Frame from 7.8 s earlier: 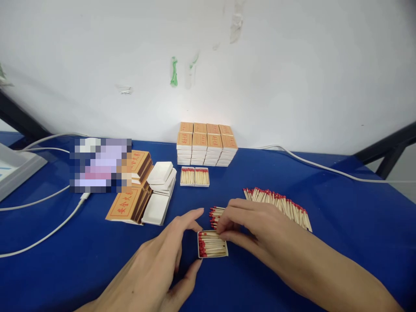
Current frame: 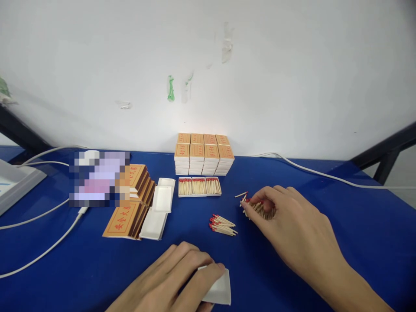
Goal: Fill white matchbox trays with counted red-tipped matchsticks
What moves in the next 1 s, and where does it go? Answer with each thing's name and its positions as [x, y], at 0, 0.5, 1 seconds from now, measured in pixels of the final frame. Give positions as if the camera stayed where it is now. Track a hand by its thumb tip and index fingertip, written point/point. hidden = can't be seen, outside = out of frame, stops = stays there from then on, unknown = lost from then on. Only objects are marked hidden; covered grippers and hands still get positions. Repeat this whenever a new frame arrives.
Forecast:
right hand: [244, 200]/[256, 209] [244, 189]/[250, 200] [236, 187]/[240, 195]

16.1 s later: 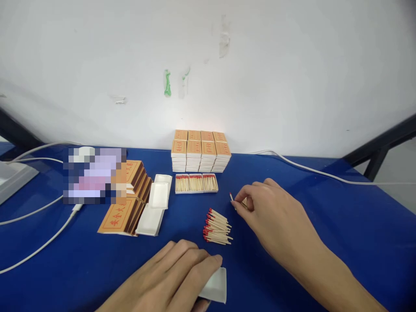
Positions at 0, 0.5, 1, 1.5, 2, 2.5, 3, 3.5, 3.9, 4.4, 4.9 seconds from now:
white matchbox tray: [211, 283] [211, 284] [211, 284] [211, 284] [211, 284] [211, 284] [203, 261] [202, 257] stops
small bunch of red-tipped matchsticks: [217, 228] [217, 228] [217, 228] [217, 228] [216, 227] [219, 222] [218, 220] [218, 216] [204, 247] [203, 252] [203, 255]
right hand: [239, 200]/[238, 208] [243, 201]/[243, 208] [238, 200]/[240, 210] [232, 203]/[235, 216] [217, 218]/[222, 214] [216, 220]/[218, 228] [214, 216]/[213, 224] [218, 215]/[217, 224] [220, 255]/[211, 258] [209, 255]/[205, 247] [209, 259]/[207, 252]

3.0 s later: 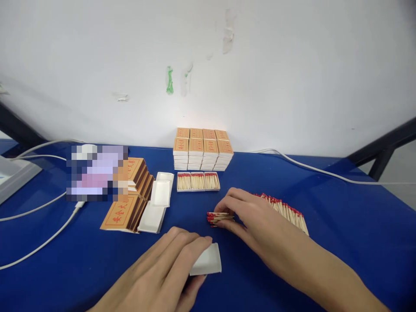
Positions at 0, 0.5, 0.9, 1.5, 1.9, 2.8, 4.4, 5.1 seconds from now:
small bunch of red-tipped matchsticks: [220, 218] [221, 214] [206, 245] [205, 250] [205, 253] [207, 259] [211, 261] [207, 257]
left hand: [191, 260]/[211, 245] [187, 259]/[205, 237] [197, 258]/[200, 235] [203, 266]/[201, 234] [203, 264]/[205, 234] [199, 266]/[208, 264] [202, 270]/[218, 256] [193, 267]/[214, 249]
right hand: [216, 215]/[215, 223] [220, 214]/[219, 223] [222, 253]/[212, 257] [211, 253]/[207, 245] [211, 257]/[208, 250] [214, 246]/[211, 245] [225, 226]/[215, 234] [217, 213]/[219, 217]

